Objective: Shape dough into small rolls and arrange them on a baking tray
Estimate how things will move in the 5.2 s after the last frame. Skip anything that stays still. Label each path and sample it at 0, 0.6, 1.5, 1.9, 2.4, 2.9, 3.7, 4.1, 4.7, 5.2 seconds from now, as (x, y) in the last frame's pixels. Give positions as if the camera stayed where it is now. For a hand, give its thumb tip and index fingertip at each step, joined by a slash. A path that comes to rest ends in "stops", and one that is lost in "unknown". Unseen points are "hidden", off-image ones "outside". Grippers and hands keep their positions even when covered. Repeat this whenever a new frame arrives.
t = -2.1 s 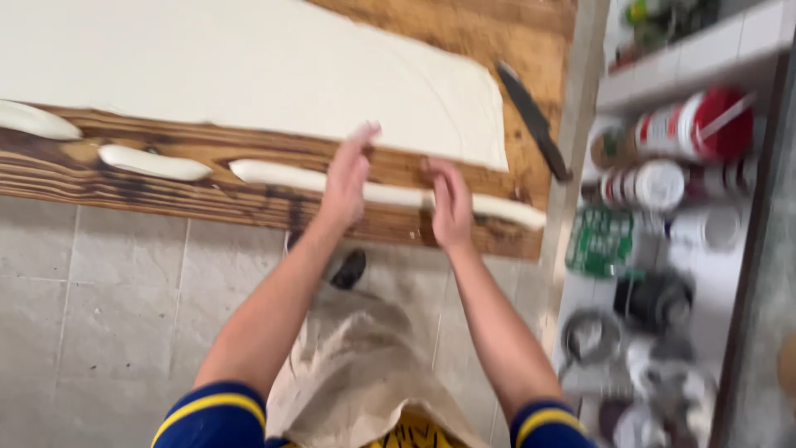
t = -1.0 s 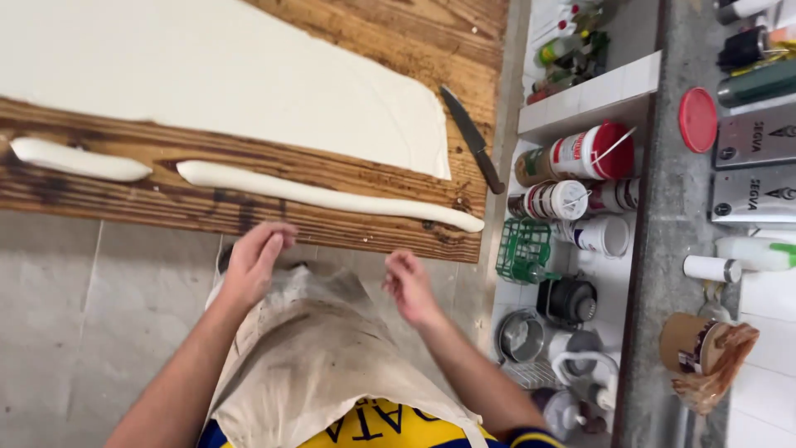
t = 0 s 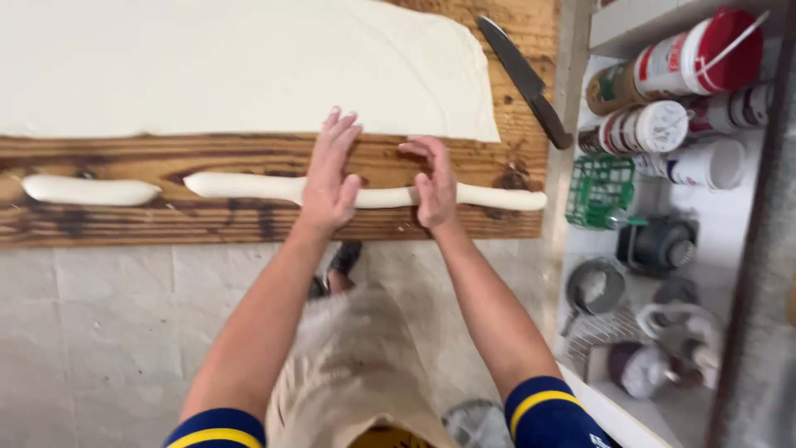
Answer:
small dough roll: (246, 187) (252, 193) (255, 205) (260, 167) (247, 191) (244, 185) (244, 172) (248, 157) stops
small dough roll: (386, 197) (388, 202) (394, 206) (393, 184) (385, 185) (381, 195) (384, 177) (381, 198) (377, 180) (369, 171)
small dough roll: (498, 198) (499, 203) (472, 195) (495, 189) (472, 184) (489, 200) (496, 186) (494, 189) (506, 178) (508, 183)
left hand: (358, 180)/(364, 128) (369, 184)/(361, 146) (364, 196)/(361, 152) (365, 138)/(361, 100) (365, 154)/(345, 95) (370, 160)/(351, 115) (364, 144)/(362, 101) (359, 190)/(363, 158) (373, 198)/(362, 167) (475, 195)/(480, 174)
right hand: (422, 173)/(420, 139) (425, 176)/(418, 149) (430, 185)/(420, 156) (422, 138)/(418, 110) (417, 152)/(422, 117) (412, 177)/(412, 146) (415, 160)/(417, 133) (409, 167)/(409, 139) (414, 149)/(401, 126) (568, 168)/(557, 141)

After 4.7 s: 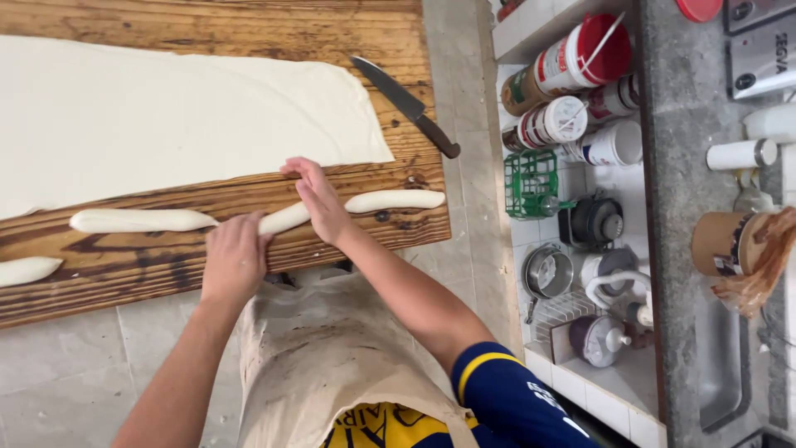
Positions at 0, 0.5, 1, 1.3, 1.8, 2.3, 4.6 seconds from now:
small dough roll: (393, 199) (403, 201) (392, 201) (392, 189) (386, 206) (387, 208) (359, 220)
small dough ball: hidden hidden (441, 194) (441, 194) (441, 194) (441, 194) (454, 158)
left hand: (279, 237)/(264, 211) (383, 216)/(383, 196) (377, 211)/(378, 192) (383, 215)/(378, 186) (383, 227)/(380, 195) (381, 221)/(375, 192) (462, 165)/(458, 154)
right hand: (301, 189)/(288, 169) (447, 180)/(437, 158) (412, 162)/(402, 145) (412, 124)/(404, 110) (406, 164)/(400, 151) (413, 183)/(402, 170) (433, 214)/(432, 210)

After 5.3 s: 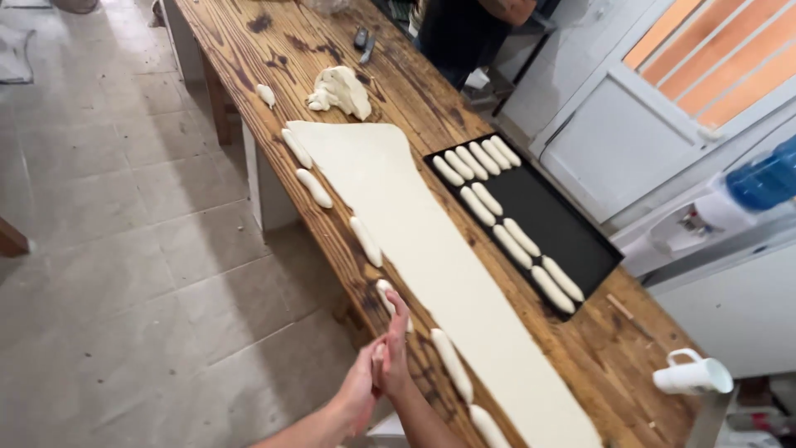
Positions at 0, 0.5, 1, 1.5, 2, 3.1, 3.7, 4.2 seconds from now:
small dough ball: (447, 366) (273, 210) (258, 98) (248, 25) hidden hidden hidden hidden
left hand: (372, 345)/(389, 335) (270, 209)/(286, 199) (225, 53)/(237, 46) outside (207, 22)/(227, 34) (243, 64)/(248, 60) (253, 62)/(258, 59) (281, 144)/(296, 142)
right hand: (396, 333)/(391, 296) (302, 196)/(300, 173) (241, 43)/(240, 24) (280, 53)/(267, 46) (259, 81)/(264, 86) (308, 72)/(315, 68) (244, 63)/(240, 65) (290, 147)/(302, 146)

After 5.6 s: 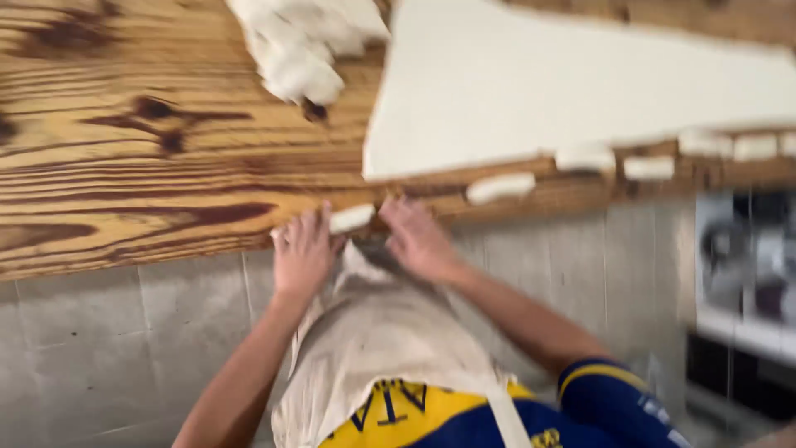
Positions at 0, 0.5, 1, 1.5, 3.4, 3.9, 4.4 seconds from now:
small dough roll: (341, 221) (326, 220) (287, 187) (315, 211) hidden hidden hidden
small dough roll: (500, 188) (485, 195) (501, 182) (499, 208) outside outside outside
left hand: (338, 236)/(325, 205) (328, 236)/(324, 213) (317, 149)/(281, 107) (336, 195)/(312, 226) unknown
right hand: (391, 242)/(383, 211) (492, 199)/(486, 184) (478, 174)/(489, 132) (505, 207)/(497, 201) outside outside outside

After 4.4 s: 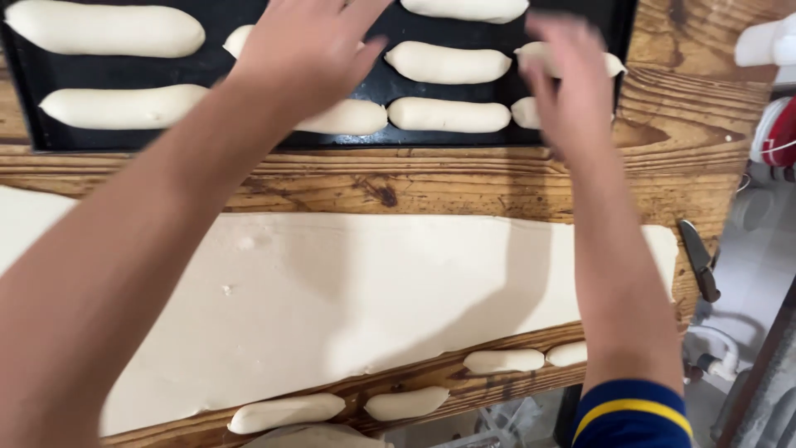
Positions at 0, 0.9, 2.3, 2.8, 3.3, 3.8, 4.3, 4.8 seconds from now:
small dough roll: (287, 412) (287, 431) outside (620, 27) hidden hidden hidden hidden
small dough roll: (407, 403) (407, 403) (407, 403) (407, 403) (407, 403) (416, 393) (325, 435) (317, 415)
small dough roll: (504, 361) (504, 361) (504, 361) (504, 361) (504, 361) (497, 341) (450, 403) (463, 388)
left hand: (375, 38)/outside (269, 438)/(280, 420) outside/(367, 405) unknown
right hand: (532, 61)/(529, 25) (310, 423)/(302, 415) outside/(384, 438) (607, 41)/(633, 9) (612, 80)/(624, 48) (480, 356)/(490, 329) (439, 418)/(439, 391) (426, 389)/(430, 352)

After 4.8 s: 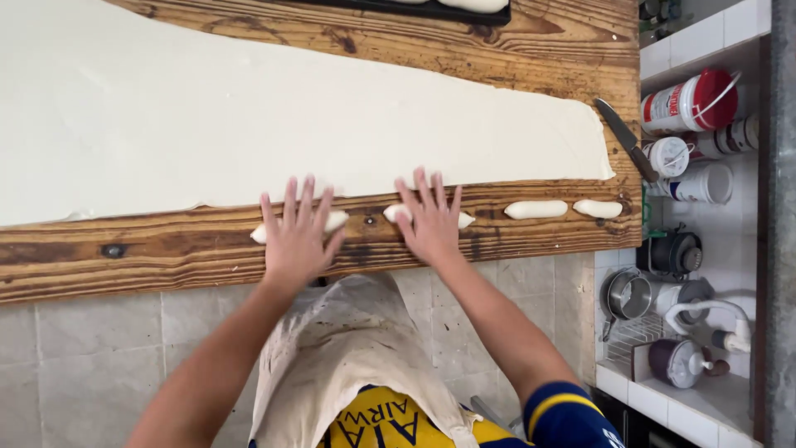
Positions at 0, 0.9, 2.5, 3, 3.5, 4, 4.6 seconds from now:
small dough roll: (298, 227) (292, 242) hidden hidden hidden outside hidden
small dough roll: (429, 217) (408, 208) hidden hidden hidden outside hidden
left hand: (346, 234)/(332, 192) (304, 242)/(311, 223) unknown
right hand: (395, 214)/(396, 183) (403, 214)/(394, 201) outside unknown

